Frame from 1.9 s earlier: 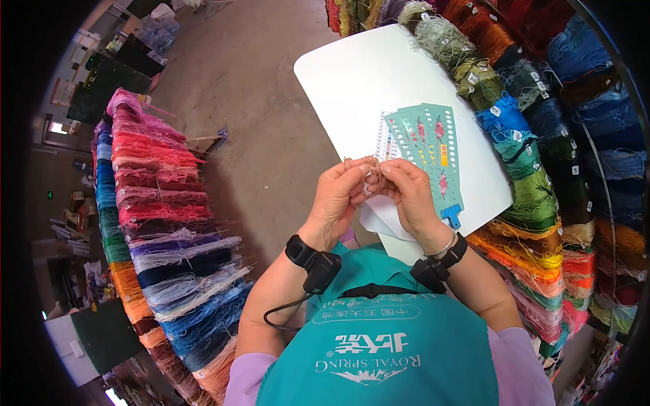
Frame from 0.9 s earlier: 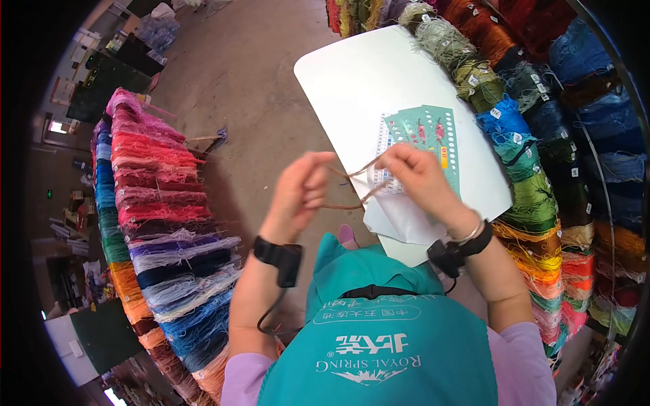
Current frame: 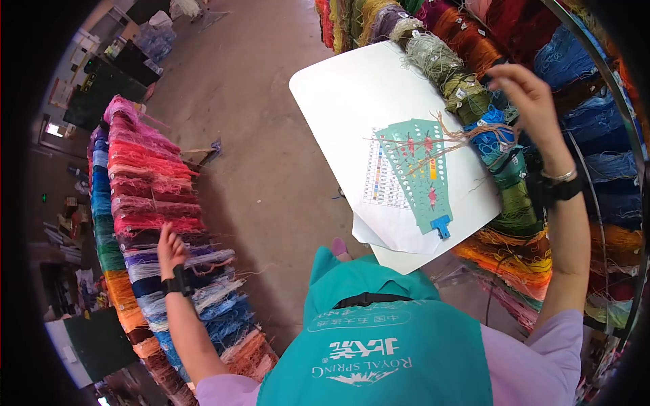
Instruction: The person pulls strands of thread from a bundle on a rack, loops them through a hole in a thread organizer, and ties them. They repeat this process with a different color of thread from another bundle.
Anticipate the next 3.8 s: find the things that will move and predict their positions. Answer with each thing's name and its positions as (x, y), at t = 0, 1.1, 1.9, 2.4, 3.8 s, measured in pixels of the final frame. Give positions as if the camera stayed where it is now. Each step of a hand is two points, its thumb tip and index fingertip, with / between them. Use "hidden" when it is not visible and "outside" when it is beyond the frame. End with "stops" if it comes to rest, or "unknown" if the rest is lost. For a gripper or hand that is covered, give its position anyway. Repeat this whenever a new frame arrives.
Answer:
light brown thread strands: (462, 137) (417, 168) (383, 134) stops
left hand: (165, 225)/(170, 223) (369, 131)/(378, 135) (382, 139)/(381, 133) (387, 137)/(389, 140) (376, 130)/(374, 136)
right hand: (502, 81)/(491, 72) (388, 129)/(388, 131) (395, 135)/(395, 137) (395, 135)/(394, 134) (388, 136)/(393, 133)

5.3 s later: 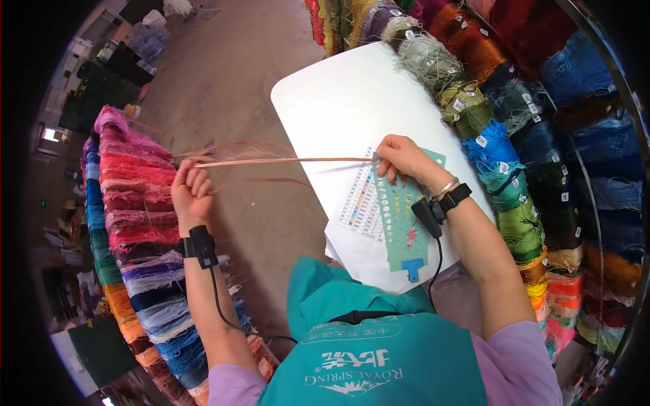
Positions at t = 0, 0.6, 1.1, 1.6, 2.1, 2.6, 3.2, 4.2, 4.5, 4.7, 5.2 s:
light brown thread strands: (289, 159) (304, 163) (349, 178) (354, 166) (354, 165) (359, 165) (351, 171) (348, 165) (329, 185) stops
light brown thread strands: hidden hidden hidden hidden hidden hidden hidden (365, 185) (378, 182) (426, 171) (488, 226)
thin loose tan threads: hidden hidden hidden hidden hidden hidden hidden hidden (282, 222) (250, 212) (225, 251)
left hand: (184, 161)/(186, 168) (302, 170)/(338, 151) (334, 186)/(363, 169) (340, 195)/(349, 168) (346, 190)/(350, 166) (334, 179)/(351, 167) (331, 177)/(361, 168) (330, 197)/(349, 173) (237, 185)/(245, 189) (171, 198)/(174, 200) (129, 245)/(129, 242)
right hand: (379, 151)/(379, 157) (328, 187)/(327, 178) (361, 194)/(356, 193) (365, 191)/(361, 194) (364, 190)/(364, 194) (363, 189)/(358, 187) (347, 195)/(346, 195) (360, 189)/(356, 188) (426, 158)/(421, 160) (558, 143)/(557, 156) (625, 193)/(624, 178)

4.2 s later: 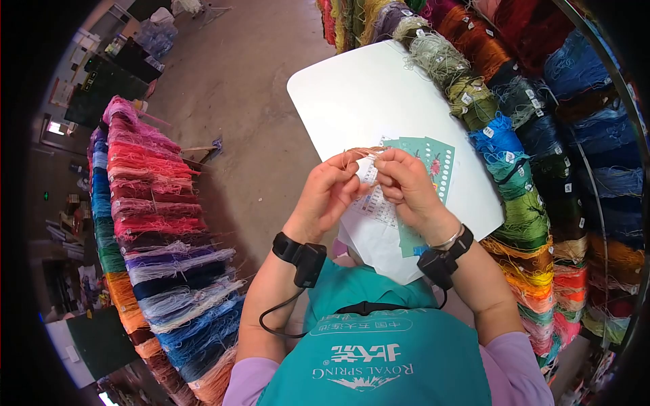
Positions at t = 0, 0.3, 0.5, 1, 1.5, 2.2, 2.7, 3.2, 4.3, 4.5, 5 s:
green thread organizer cards with blue clip: (433, 177) (433, 177) (433, 177) (433, 177) (433, 177) (433, 177) (433, 177) (433, 177) (424, 195) (427, 193) (428, 191)
light brown thread strands: (364, 150) (345, 168) stops
light brown thread strands: (384, 162) (397, 158) (442, 146) (496, 209) (469, 198) (466, 115) (554, 208) (380, 177) (421, 189) (420, 193) (421, 194)
thin loose tan threads: hidden (298, 203) (263, 198) (233, 241) (376, 208) (357, 201) stops
left hand: (351, 172)/(369, 152) (258, 162)/(265, 167) (184, 180)/(188, 182) (135, 232)/(135, 228) (361, 168)/(371, 161) (284, 170)/(291, 176) (206, 144)/(216, 137) (359, 176)/(361, 172) (393, 138)/(400, 142) (401, 141)/(404, 140) (407, 143)/(408, 141)
right hand: (379, 166)/(375, 166) (441, 135)/(436, 138) (558, 122)/(558, 133) (624, 174)/(621, 160) (452, 130)/(442, 107) unknown

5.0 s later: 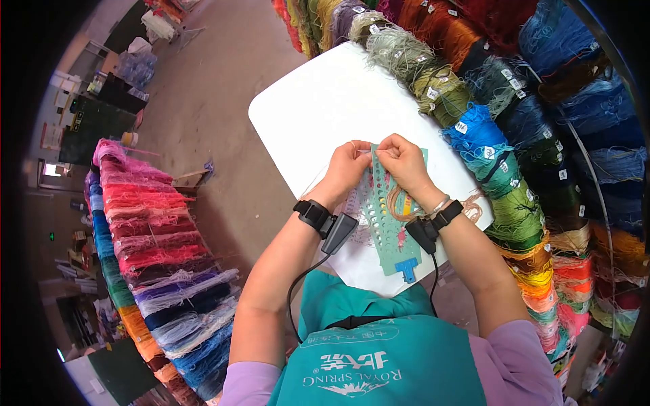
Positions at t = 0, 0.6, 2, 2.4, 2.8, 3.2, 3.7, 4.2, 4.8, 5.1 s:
green thread organizer cards with blue clip: (394, 208) (391, 209) (389, 214) (388, 210) (393, 207) (394, 203) (381, 210) (384, 209) (389, 200) (377, 215)
light brown thread strands: (396, 205) (360, 154) (274, 157) (263, 176) (241, 202) (301, 180) stops
thin loose tan threads: (327, 223) (327, 223) (327, 223) (327, 223) (327, 223) (327, 223) (318, 217) (283, 227) (220, 252) (221, 301)
left hand: (371, 155)/(373, 152) (348, 157)/(350, 159) (198, 164)/(198, 175) (198, 202)/(205, 196) (171, 251)/(174, 245) (143, 287)/(147, 280) (267, 267)/(267, 257) (242, 219)/(246, 218) (172, 289)/(180, 285) (174, 339)/(181, 323)
right hand: (380, 153)/(381, 153) (369, 157)/(380, 151) (373, 152)/(374, 156) (364, 145)/(373, 154) (368, 142)/(374, 152) (366, 148)/(373, 142) (367, 220)/(371, 209) (374, 232)/(376, 218) (379, 219)/(384, 208) (358, 233)/(360, 224)

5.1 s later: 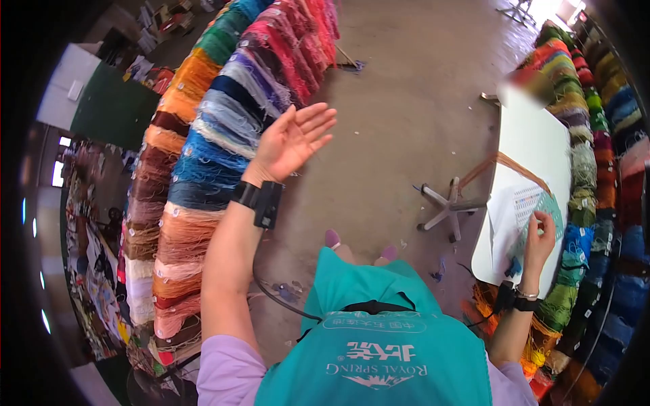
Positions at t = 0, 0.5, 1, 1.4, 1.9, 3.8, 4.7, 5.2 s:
thin loose tan threads: (363, 142) (276, 198) hidden hidden hidden hidden hidden hidden
peach thread strands: hidden hidden hidden (172, 261) (169, 262) (306, 244) (311, 245) (381, 283)
left hand: (294, 105)/(325, 105) (231, 179)/(261, 171) (147, 251)/(147, 243) (158, 261)/(153, 248) (158, 260)/(154, 248) (158, 259)/(158, 249) (153, 247)/(156, 243) (153, 246)/(152, 237)
right hand: (530, 218)/(533, 215) (246, 200)/(248, 197) (177, 243)/(177, 244) (173, 262)/(173, 259) (172, 262)/(171, 262) (419, 271)/(421, 274) (443, 267)/(443, 277) (440, 288)/(439, 286)

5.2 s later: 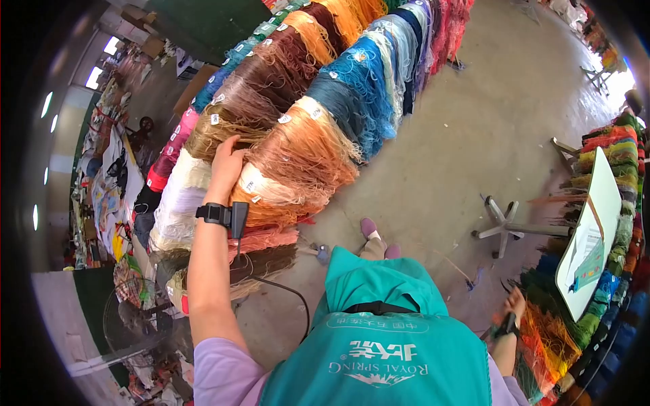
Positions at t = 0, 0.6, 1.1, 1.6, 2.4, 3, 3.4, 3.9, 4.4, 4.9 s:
peach thread strands: (462, 272) (278, 175) (272, 176) (273, 176) (277, 176) (277, 175) (279, 170) (371, 191) (495, 275) (567, 277)
left hand: (238, 148)/(240, 137) (256, 166)/(258, 152) (255, 166)/(258, 152) (255, 166)/(257, 152) (260, 170)/(256, 151) (259, 170)/(256, 151) (260, 168)/(256, 151) (260, 157)/(260, 157) (264, 143)/(259, 126) (561, 283)/(573, 281)
right hand: (513, 289)/(513, 288) (283, 178)/(281, 175) (273, 177)/(277, 174) (278, 174)/(279, 175) (280, 174)/(281, 173) (283, 173)/(283, 172) (290, 171)/(291, 169) (437, 206)/(438, 209) (519, 303)/(518, 305) (569, 283)/(562, 284)

